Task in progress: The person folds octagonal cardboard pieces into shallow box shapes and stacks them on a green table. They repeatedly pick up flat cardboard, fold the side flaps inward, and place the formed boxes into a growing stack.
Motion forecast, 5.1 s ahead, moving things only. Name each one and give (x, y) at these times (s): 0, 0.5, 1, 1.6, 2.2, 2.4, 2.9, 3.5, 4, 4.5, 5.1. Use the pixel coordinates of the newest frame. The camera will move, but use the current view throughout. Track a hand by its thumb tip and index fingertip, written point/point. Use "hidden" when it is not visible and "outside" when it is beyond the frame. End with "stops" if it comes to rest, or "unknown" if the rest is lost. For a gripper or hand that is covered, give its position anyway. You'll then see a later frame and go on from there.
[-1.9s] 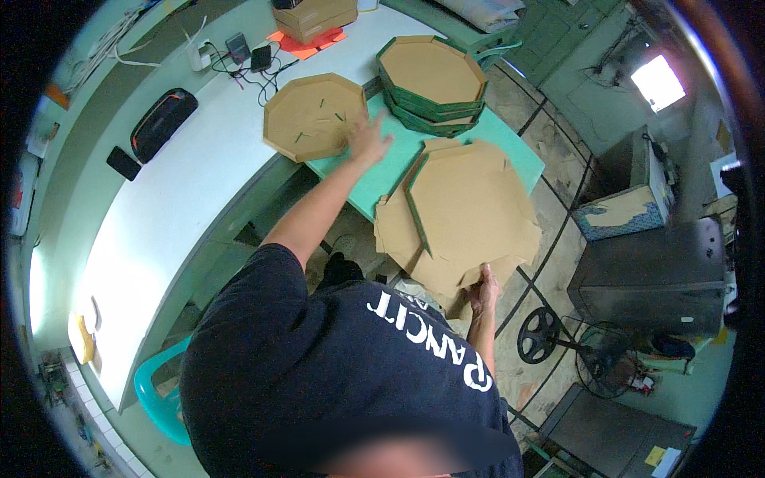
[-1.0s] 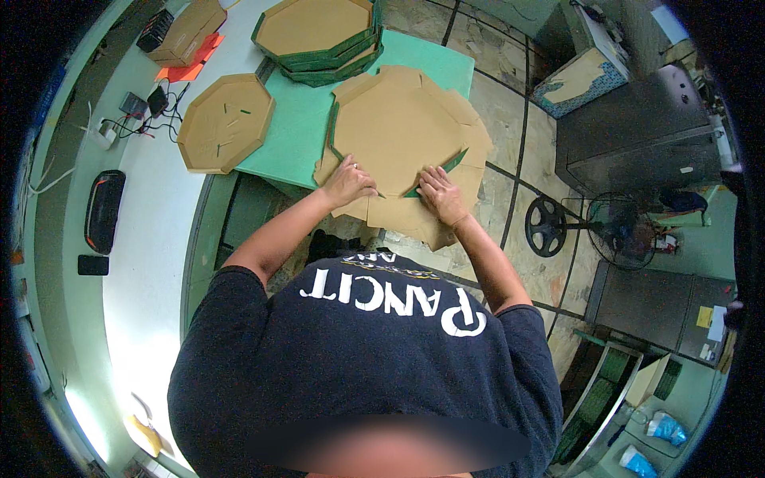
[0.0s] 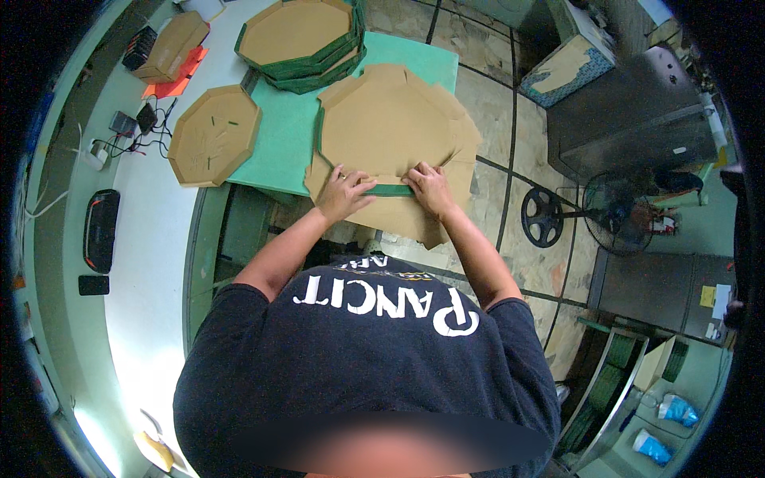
octagonal cardboard box with green edges: (387, 129) (397, 112) (402, 68) (420, 108) (424, 114) (417, 127) (399, 129) (386, 144) (381, 135) stops
left hand: (371, 196)/(373, 181) (377, 182)/(375, 174) (355, 129)/(355, 126) (343, 137)/(340, 129) (328, 112)/(339, 110) (327, 120)/(337, 115) (280, 123)/(287, 122) (354, 193)/(357, 179) (359, 195)/(357, 192) (360, 210)/(361, 189) (363, 186)/(353, 184)
right hand: (406, 181)/(409, 177) (409, 189)/(411, 182) (431, 167)/(458, 141) (491, 166)/(484, 164) (483, 168)/(484, 164) (471, 171)/(474, 167) (440, 176)/(440, 166) (439, 196)/(438, 183) (410, 182)/(411, 176) (407, 228)/(412, 178) (405, 182)/(402, 174)

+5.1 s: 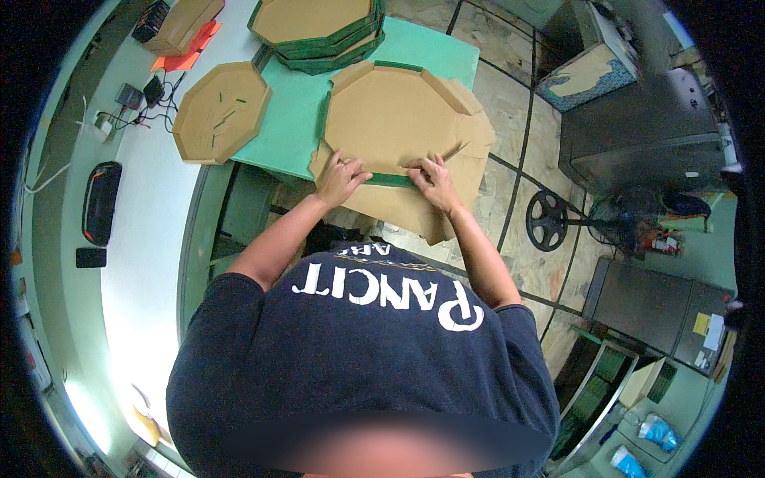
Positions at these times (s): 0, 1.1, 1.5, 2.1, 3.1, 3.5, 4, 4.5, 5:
octagonal cardboard box with green edges: (391, 122) (444, 95) (439, 99) (454, 113) (411, 128) (409, 125) stops
left hand: (369, 175)/(360, 171) (387, 165)/(382, 160) (367, 132)/(366, 128) (372, 136)/(366, 131) (312, 122)/(308, 107) (373, 180)/(376, 175) (378, 178)/(377, 174) (377, 173)/(380, 166) (383, 182)/(386, 172)
right hand: (413, 175)/(411, 166) (414, 182)/(416, 167) (496, 165)/(540, 147) (511, 172)/(513, 162) (456, 181)/(464, 162) (433, 181)/(436, 178) (417, 211)/(430, 176) (426, 179)/(430, 177) (419, 190)/(418, 176)

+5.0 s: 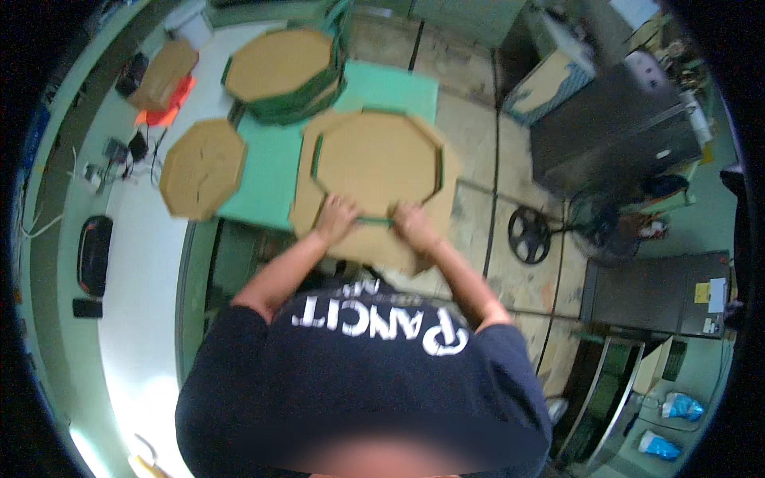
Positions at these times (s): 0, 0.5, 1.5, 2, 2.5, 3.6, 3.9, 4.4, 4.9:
octagonal cardboard box with green edges: (378, 164) (421, 116) (400, 125) (308, 99) (276, 59) stops
octagonal cardboard box with green edges: (357, 207) (357, 207) (357, 207) (357, 207) (357, 207) (411, 158) (445, 114) (436, 136) (416, 150)
left hand: (359, 225)/(361, 214) (376, 189)/(369, 188) (321, 152)/(325, 145) (222, 164)/(215, 159) (264, 179)/(261, 180) (327, 143)/(331, 134) (367, 121)/(342, 99) (337, 114)/(312, 64) (342, 125)/(343, 109)
right hand: (395, 228)/(392, 215) (403, 197)/(404, 189) (469, 167)/(473, 154) (373, 115)/(372, 114) (348, 72)/(359, 74) (485, 182)/(483, 176) (495, 151)/(528, 139) (474, 172)/(475, 154) (499, 143)/(524, 135)

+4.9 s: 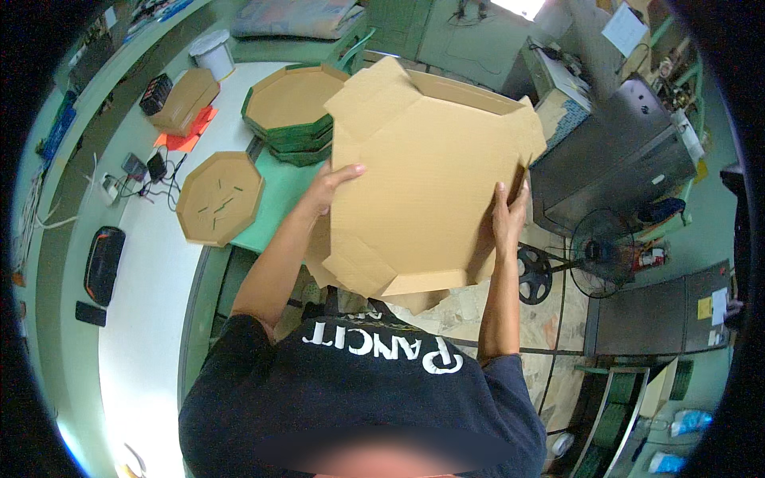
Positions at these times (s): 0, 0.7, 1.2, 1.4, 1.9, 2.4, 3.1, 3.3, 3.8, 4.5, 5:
octagonal cardboard box with green edges: (424, 191) (380, 208) (381, 209) (380, 210) (380, 209) (380, 202) (416, 182) (402, 162) (421, 172) (403, 202) (387, 216)
left hand: (357, 168)/(358, 152) (339, 214)/(332, 211) (360, 259)/(359, 254) (362, 258)/(358, 253) (358, 267)/(363, 252) (366, 254)/(364, 246) (384, 249)/(384, 246) (359, 220)/(359, 217) (357, 213)/(353, 207) (261, 190)/(250, 182) (351, 258)/(359, 246)
right hand: (498, 184)/(520, 176) (430, 260)/(413, 241) (402, 256)/(402, 251) (402, 259)/(400, 251) (392, 278)/(403, 250) (395, 258)/(395, 247) (399, 266)/(399, 252) (406, 248)/(420, 223) (483, 223)/(482, 213) (442, 240)/(438, 237) (425, 265)/(420, 251)

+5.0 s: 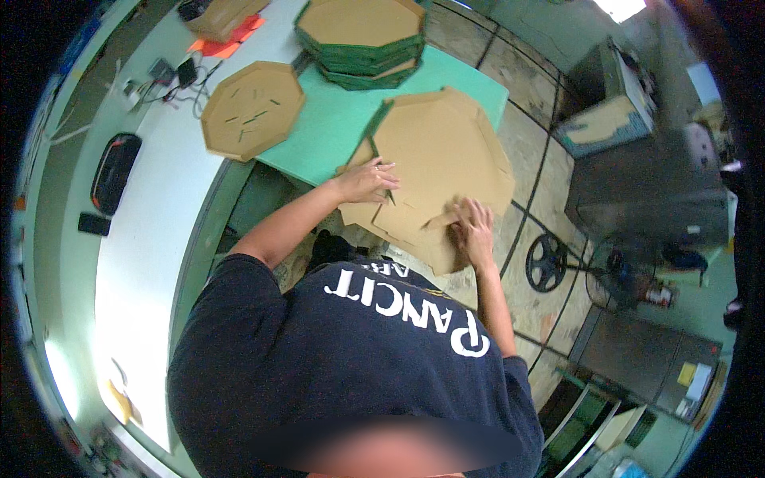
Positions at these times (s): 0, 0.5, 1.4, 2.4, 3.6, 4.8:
octagonal cardboard box with green edges: (439, 167) (433, 152) (437, 147) (484, 128) (443, 162) (440, 152)
left hand: (385, 199)/(396, 189) (391, 193)/(390, 191) (399, 192)/(400, 184) (397, 138)/(396, 136) (274, 102)/(268, 100) (398, 201)/(403, 191)
right hand: (459, 226)/(458, 211) (439, 206)/(441, 203) (427, 201)/(432, 194) (549, 194)/(591, 195) (468, 201)/(463, 199) (422, 242)/(447, 203)

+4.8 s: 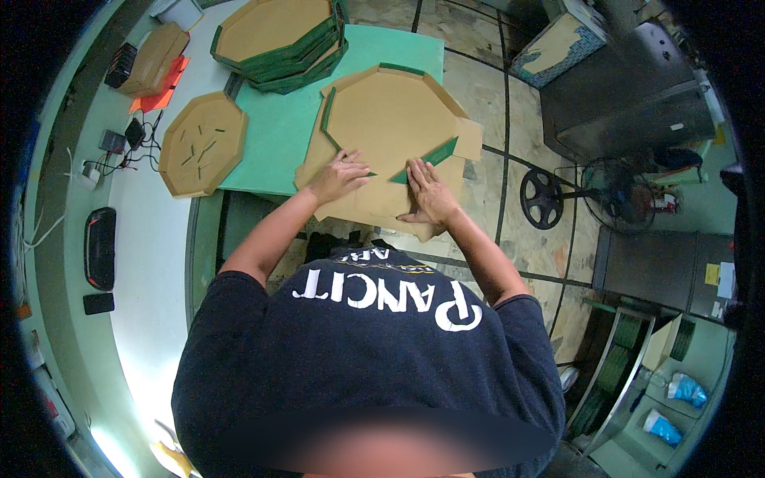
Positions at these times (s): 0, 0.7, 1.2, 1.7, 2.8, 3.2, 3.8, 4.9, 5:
octagonal cardboard box with green edges: (390, 122) (392, 117) (410, 99) (407, 91) (386, 130) (390, 143) (388, 131) (382, 126) (381, 126)
left hand: (364, 182)/(366, 171) (369, 176)/(371, 164) (377, 168)/(371, 158) (340, 133)/(340, 132) (279, 136)/(276, 136) (310, 155)/(309, 145) (363, 189)/(361, 186) (368, 191)/(368, 178) (367, 192)/(368, 181)
right hand: (401, 215)/(413, 168) (402, 178)/(403, 165) (408, 175)/(414, 172) (460, 154)/(501, 134) (440, 161)/(436, 158) (442, 177)/(447, 177) (412, 191)/(411, 182) (401, 183)/(400, 174) (401, 190)/(399, 179)

